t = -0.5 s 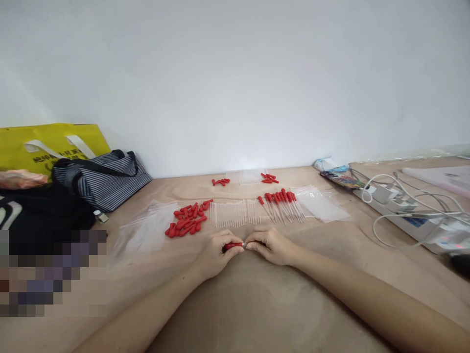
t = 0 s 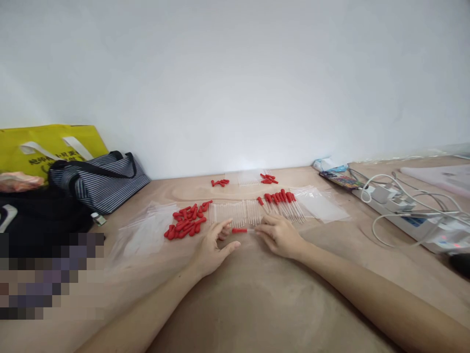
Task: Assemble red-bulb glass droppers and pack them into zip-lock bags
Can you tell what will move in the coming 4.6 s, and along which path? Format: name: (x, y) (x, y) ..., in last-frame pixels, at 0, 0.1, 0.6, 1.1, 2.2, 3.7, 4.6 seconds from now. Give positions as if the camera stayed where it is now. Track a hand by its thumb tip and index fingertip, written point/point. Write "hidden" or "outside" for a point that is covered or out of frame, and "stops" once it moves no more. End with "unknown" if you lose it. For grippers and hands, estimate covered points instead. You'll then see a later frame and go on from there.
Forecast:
red rubber bulb: (239, 230) (250, 205) (264, 200) hidden hidden hidden hidden
clear glass dropper tube: (253, 230) (263, 213) hidden hidden hidden hidden hidden
red rubber bulb: hidden hidden hidden hidden (228, 232) (233, 243) (232, 242)
clear glass dropper tube: hidden hidden hidden hidden (252, 226) (250, 241) (247, 241)
left hand: (236, 241)/(234, 222) (234, 241)/(230, 220) (236, 244)/(238, 241) (221, 227)/(220, 229) (230, 235)/(236, 230) (243, 245)/(242, 244) (240, 245)/(242, 246)
right hand: (259, 232)/(255, 233) (267, 216)/(262, 216) (267, 207)/(270, 203) (259, 212)/(261, 211) (262, 234)/(255, 229) (259, 243)/(255, 244) (254, 246)/(251, 247)

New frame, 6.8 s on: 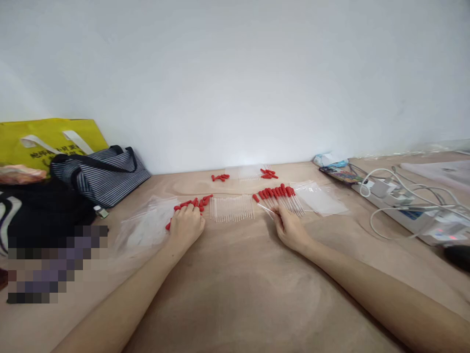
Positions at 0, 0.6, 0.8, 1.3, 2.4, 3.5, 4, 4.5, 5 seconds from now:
red rubber bulb: hidden (237, 228) (237, 229) (233, 236) (236, 240) (256, 198) hidden hidden hidden
clear glass dropper tube: (267, 210) (251, 225) (251, 227) (247, 234) (249, 239) hidden hidden hidden hidden
red rubber bulb: hidden (206, 224) (206, 224) (206, 224) (206, 224) (206, 224) (205, 224) (229, 226) (230, 229)
left hand: (199, 215)/(197, 216) (237, 231)/(243, 229) (237, 231)/(243, 230) (238, 236)/(240, 239) (241, 242)/(243, 245) (231, 232)/(229, 232) (211, 225)/(206, 220) (228, 228)/(234, 226) (235, 230)/(237, 229)
right hand: (274, 216)/(270, 215) (261, 229)/(255, 230) (259, 231)/(255, 231) (255, 237)/(250, 238) (255, 241)/(249, 240) (258, 203)/(260, 206) (252, 203)/(256, 206) (254, 199)/(257, 203) (264, 225)/(255, 220)

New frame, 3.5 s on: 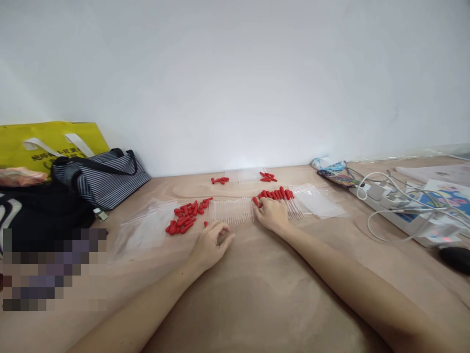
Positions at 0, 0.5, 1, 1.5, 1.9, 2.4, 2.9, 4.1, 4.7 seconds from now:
red rubber bulb: (206, 225) (206, 227) (230, 227) (230, 231) (233, 231) (237, 239) (237, 242) (261, 198) hidden
clear glass dropper tube: hidden hidden hidden (256, 221) (246, 229) (249, 238) (248, 240) (267, 207) hidden
red rubber bulb: hidden hidden (191, 230) (191, 230) (191, 230) (191, 230) (191, 230) (191, 230) (206, 230)
left hand: (231, 234)/(229, 235) (211, 227)/(206, 222) (228, 230)/(234, 228) (236, 233)/(238, 231) (239, 233)/(241, 233) (241, 241)/(243, 244) (243, 244)/(243, 248) (225, 232)/(224, 232) (203, 229)/(200, 222)
right hand: (258, 206)/(260, 208) (252, 206)/(256, 209) (254, 201)/(257, 205) (264, 227)/(255, 222) (255, 234)/(248, 232) (258, 239)/(254, 242) (255, 240)/(251, 243) (267, 204)/(266, 204) (256, 202)/(259, 205)

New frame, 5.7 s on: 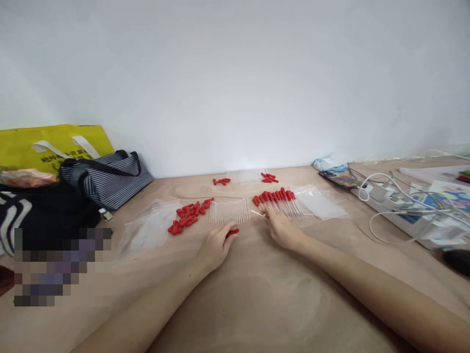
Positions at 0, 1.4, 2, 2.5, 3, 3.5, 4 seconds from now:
red rubber bulb: (233, 231) (234, 240) (235, 243) (232, 238) (261, 198) hidden hidden
clear glass dropper tube: (259, 214) (247, 239) (246, 241) (247, 236) (270, 209) hidden hidden
left hand: (234, 234)/(238, 226) (240, 241)/(242, 244) (242, 243)/(243, 247) (235, 238)/(235, 243) (230, 239)/(231, 222) (228, 235)/(229, 233) (193, 217)/(187, 216)
right hand: (268, 220)/(260, 215) (256, 241)/(244, 238) (250, 244)/(244, 248) (255, 237)/(253, 238) (270, 212)/(267, 210) (282, 203)/(282, 200) (280, 203)/(281, 200)

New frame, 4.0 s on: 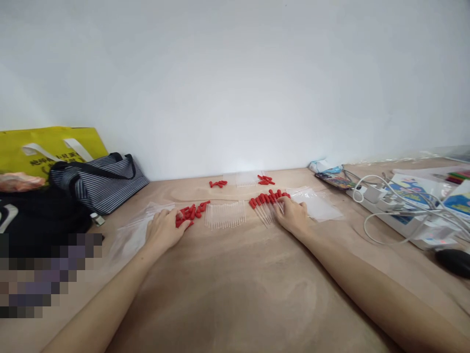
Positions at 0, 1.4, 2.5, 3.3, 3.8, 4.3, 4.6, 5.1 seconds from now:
red rubber bulb: hidden (223, 232) (229, 237) (229, 244) (228, 242) (229, 238) (249, 200) (256, 201)
clear glass dropper tube: hidden (248, 202) (244, 238) (243, 241) (242, 240) (243, 240) (258, 211) hidden
left hand: (189, 221)/(182, 220) (225, 233)/(228, 235) (234, 238)/(237, 242) (237, 244)/(236, 251) (236, 242)/(237, 245) (232, 240)/(235, 244) (227, 237)/(223, 220) (215, 229)/(211, 229)
right hand: (277, 206)/(278, 203) (251, 209)/(251, 211) (253, 241)/(252, 244) (251, 242)/(248, 244) (248, 240)/(245, 243) (248, 244)/(247, 243) (259, 214)/(257, 213) (260, 206)/(262, 208)

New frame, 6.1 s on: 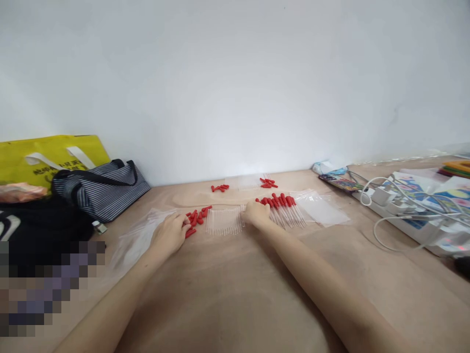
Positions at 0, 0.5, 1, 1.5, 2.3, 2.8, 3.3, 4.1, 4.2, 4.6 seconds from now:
red rubber bulb: hidden (226, 235) (225, 233) (231, 237) (230, 244) (231, 249) (233, 249) (261, 203) (261, 203) hidden
clear glass dropper tube: hidden (250, 211) (254, 223) (245, 235) (245, 242) (246, 246) (243, 247) (266, 212) (266, 212) hidden
left hand: (189, 223)/(189, 227) (225, 239)/(227, 232) (233, 238)/(229, 237) (237, 240)/(236, 237) (238, 246)/(238, 248) (240, 250)/(239, 255) (236, 250)/(240, 250) (192, 237)/(187, 233) (190, 236)/(186, 233) (191, 231)/(188, 233)
right hand: (244, 213)/(247, 214) (253, 218)/(254, 220) (256, 228)/(255, 229) (253, 240)/(252, 243) (254, 243)/(252, 247) (251, 245)/(249, 251) (252, 248)/(249, 249) (265, 210)/(267, 212) (265, 210)/(267, 212) (253, 214)/(255, 218)

